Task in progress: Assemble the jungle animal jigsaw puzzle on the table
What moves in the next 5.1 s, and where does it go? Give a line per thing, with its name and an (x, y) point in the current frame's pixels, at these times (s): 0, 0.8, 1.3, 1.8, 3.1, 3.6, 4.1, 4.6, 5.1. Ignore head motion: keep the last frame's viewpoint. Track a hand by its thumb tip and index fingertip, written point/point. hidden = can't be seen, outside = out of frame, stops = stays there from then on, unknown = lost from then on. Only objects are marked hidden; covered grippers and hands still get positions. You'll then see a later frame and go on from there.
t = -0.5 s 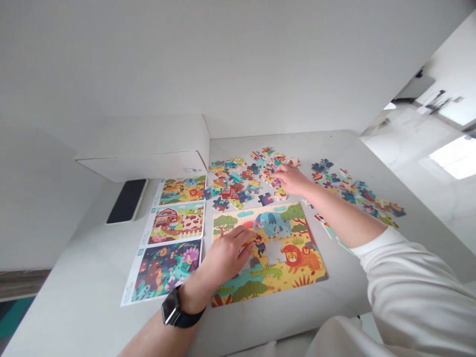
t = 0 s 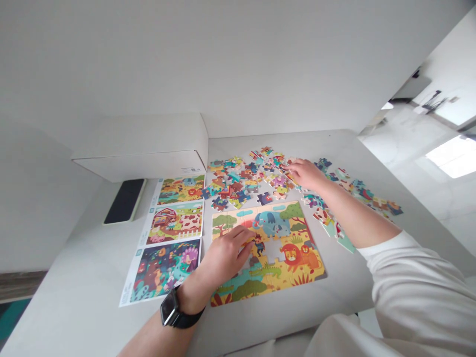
yellow-green and brown puzzle piece: (280, 191) (281, 189) (283, 185) (285, 187) (282, 229) (282, 226) (280, 222) (296, 192) (289, 190)
left hand: (250, 242)/(256, 238) (250, 241)/(256, 237) (251, 241)/(256, 238) (250, 241)/(256, 238) (238, 229)/(241, 224) (230, 224)/(234, 223) (239, 231)/(242, 226) stops
right hand: (291, 172)/(282, 170) (290, 186)/(283, 182) (289, 186)/(281, 182) (290, 192)/(288, 185) (285, 225)/(285, 217) (286, 226)/(285, 220) (287, 222)/(284, 215) (298, 191)/(298, 187) (308, 175)/(305, 170)

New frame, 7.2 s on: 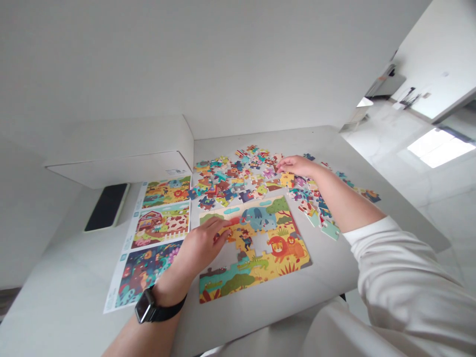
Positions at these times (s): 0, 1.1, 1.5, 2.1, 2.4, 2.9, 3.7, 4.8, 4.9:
yellow puzzle piece with small marks: (286, 178) (260, 230) (259, 238) (260, 242) stops
left hand: (227, 230)/(231, 225) (234, 236)/(239, 230) (244, 250)/(249, 243) (247, 253)/(255, 249) (248, 254)/(255, 250) (248, 254)/(253, 253) (221, 233)/(225, 225) (214, 227)/(218, 221) (211, 225)/(215, 220)
right hand: (277, 171)/(276, 170) (258, 233)/(249, 226) (257, 232)/(246, 229) (261, 230)/(250, 228) (272, 245)/(266, 237) (272, 247)/(271, 242) (265, 247)/(258, 239) stops

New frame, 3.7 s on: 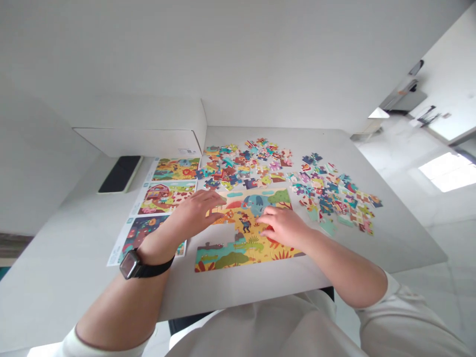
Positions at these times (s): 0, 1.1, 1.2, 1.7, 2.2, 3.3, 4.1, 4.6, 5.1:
left hand: (222, 211)/(227, 206) (216, 206)/(220, 202) (214, 204)/(218, 200) (220, 210)/(225, 208) (221, 212)/(227, 209) (228, 227)/(232, 209) (224, 229)/(231, 210) (224, 217)/(229, 205) (225, 213)/(226, 205)
right hand: (262, 233)/(256, 225) (263, 232)/(256, 223) (262, 231)/(256, 223) (260, 226)/(256, 222) (262, 224)/(257, 221) (261, 225)/(257, 221) (260, 225)/(255, 221) (260, 219)/(254, 215) (221, 150)/(218, 147)

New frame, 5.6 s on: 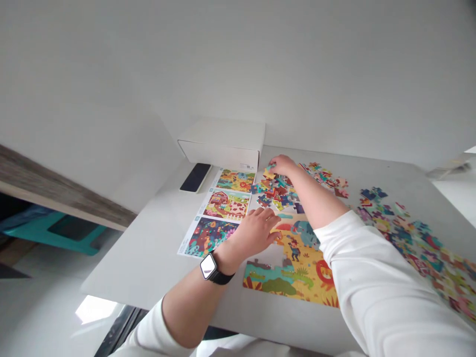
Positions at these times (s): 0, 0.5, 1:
yellow, teal and grey puzzle piece: (269, 174) (312, 202) (297, 237)
left hand: (279, 233)/(280, 223) (282, 220)/(280, 215) (293, 231)/(283, 224)
right hand: (269, 172)/(268, 166) (314, 207)/(319, 204) (299, 249)/(302, 242)

